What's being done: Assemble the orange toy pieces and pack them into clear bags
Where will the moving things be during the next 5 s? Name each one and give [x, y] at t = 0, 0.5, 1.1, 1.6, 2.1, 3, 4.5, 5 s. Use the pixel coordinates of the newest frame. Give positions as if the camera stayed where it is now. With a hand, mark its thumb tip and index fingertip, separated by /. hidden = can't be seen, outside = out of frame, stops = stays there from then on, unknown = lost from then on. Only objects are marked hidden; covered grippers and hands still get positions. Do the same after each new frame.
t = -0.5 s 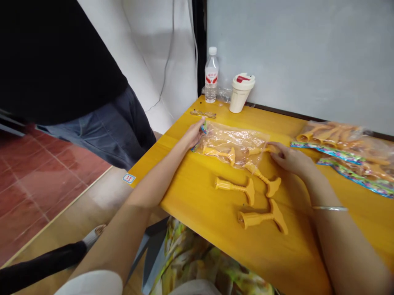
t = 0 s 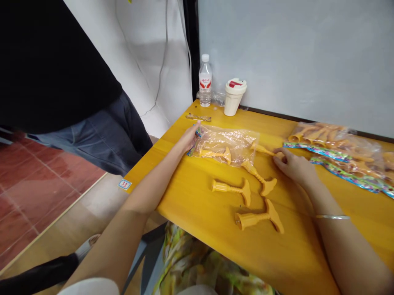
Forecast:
orange T-shaped toy piece: [266, 151] [256, 152] [221, 144] [223, 142] [219, 147] [221, 150] [218, 149] [218, 149]
orange T-shaped toy piece: [259, 176] [259, 176] [259, 176] [259, 176] [259, 176] [259, 176] [215, 144] [223, 145]
left hand: [200, 117]/[202, 129] [203, 121]/[206, 131] [204, 125]/[212, 126] [202, 123]/[211, 125] [202, 124]/[211, 125] [202, 122]/[212, 123] [204, 125]/[213, 128] [203, 125]/[212, 125]
right hand: [274, 158]/[274, 154] [260, 157]/[261, 151] [232, 149]/[233, 141] [237, 147]/[240, 142] [226, 149]/[226, 146] [249, 148]/[247, 143] [228, 143]/[227, 139] [224, 191]/[217, 181]

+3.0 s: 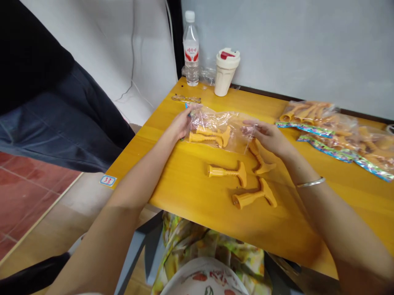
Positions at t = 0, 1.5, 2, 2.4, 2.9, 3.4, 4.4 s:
orange T-shaped toy piece: [260, 158] [212, 126] [218, 128] [216, 127] [216, 127] [211, 125] hidden
orange T-shaped toy piece: [228, 173] [228, 173] [222, 173] [240, 155] [258, 138] [226, 134] [214, 134]
right hand: [245, 129]/[242, 125] [224, 125]/[222, 121] [222, 176]/[213, 167] unknown

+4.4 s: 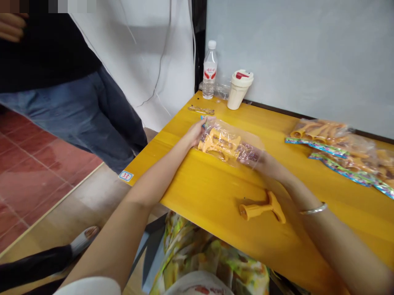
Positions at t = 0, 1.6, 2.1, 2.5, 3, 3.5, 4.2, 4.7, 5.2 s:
clear plastic bag with colorful header: [229, 143] [229, 143] [228, 143] [240, 152] [280, 138] [261, 150] [264, 149] [259, 148] [258, 147]
orange T-shaped toy piece: [263, 209] [231, 148] [226, 147] hidden hidden hidden hidden hidden hidden
left hand: [207, 118]/[215, 117] [207, 117]/[215, 117] [207, 117]/[215, 117] [216, 121]/[225, 122] [215, 117]/[218, 120] [244, 156]/[253, 142] [248, 166]/[245, 165] [248, 154]/[237, 159] [241, 152]/[237, 153]

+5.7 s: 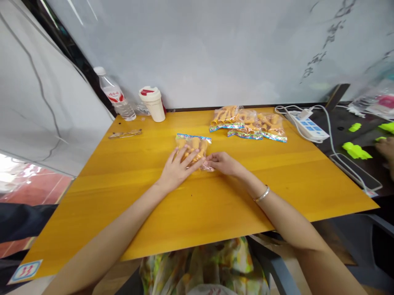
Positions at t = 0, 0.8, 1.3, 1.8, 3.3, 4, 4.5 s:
clear plastic bag with colorful header: [193, 151] [189, 127] [190, 123] [191, 120] stops
left hand: [189, 166]/[204, 160] [180, 113]/[179, 114] unknown
right hand: [203, 163]/[206, 166] [211, 156]/[211, 160] stops

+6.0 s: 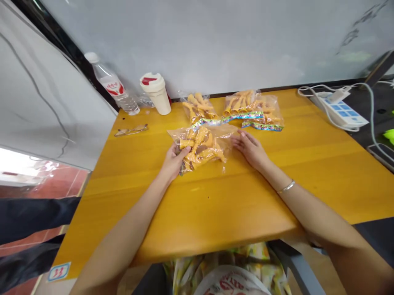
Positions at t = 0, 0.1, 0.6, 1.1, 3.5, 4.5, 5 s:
clear plastic bag with colorful header: [203, 147] [205, 148] [212, 157] [212, 164] [222, 106] stops
left hand: [192, 147]/[187, 142] [191, 146]/[188, 143] [192, 147]/[192, 149] [188, 146]/[187, 147] unknown
right hand: [240, 135]/[238, 135] [232, 141]/[229, 142] [228, 148]/[223, 143] [216, 182]/[209, 156] [223, 173]/[216, 153] [219, 159]/[214, 141] [224, 162]/[223, 145]

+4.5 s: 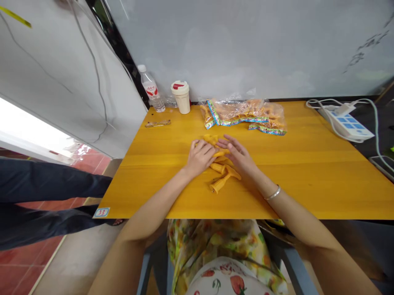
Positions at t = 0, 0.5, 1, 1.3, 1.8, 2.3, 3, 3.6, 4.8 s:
orange T-shaped toy piece: [222, 153] [227, 154] [266, 147] [245, 143] [242, 143] [246, 147] [250, 156] stops
orange T-shaped toy piece: hidden [208, 148] [208, 148] [208, 148] [209, 149] [210, 150] [286, 249] [243, 148] [247, 155]
orange T-shaped toy piece: [217, 167] [217, 167] [217, 167] [217, 167] [217, 167] [217, 167] [217, 167] [217, 167] [229, 224]
small orange cap: hidden hidden [157, 135] [164, 138] [176, 144] stops
small orange cap: hidden hidden [206, 141] [206, 141] [207, 142] [197, 146] [150, 182] [179, 152] [173, 155]
left hand: [217, 155]/[217, 153] [215, 151]/[219, 146] [178, 132]/[172, 138] [188, 145]/[182, 142] [199, 142]/[207, 138] [195, 148]/[195, 143] [168, 190]/[161, 190] [176, 154]/[179, 148] [227, 231]/[237, 228]
right hand: [226, 146]/[224, 135] [230, 148]/[230, 137] [246, 152]/[251, 156] [241, 152]/[245, 150] [245, 146]/[242, 142] [250, 146]/[245, 143] [273, 291]/[281, 254] [242, 157]/[244, 153] [227, 192]/[222, 197]

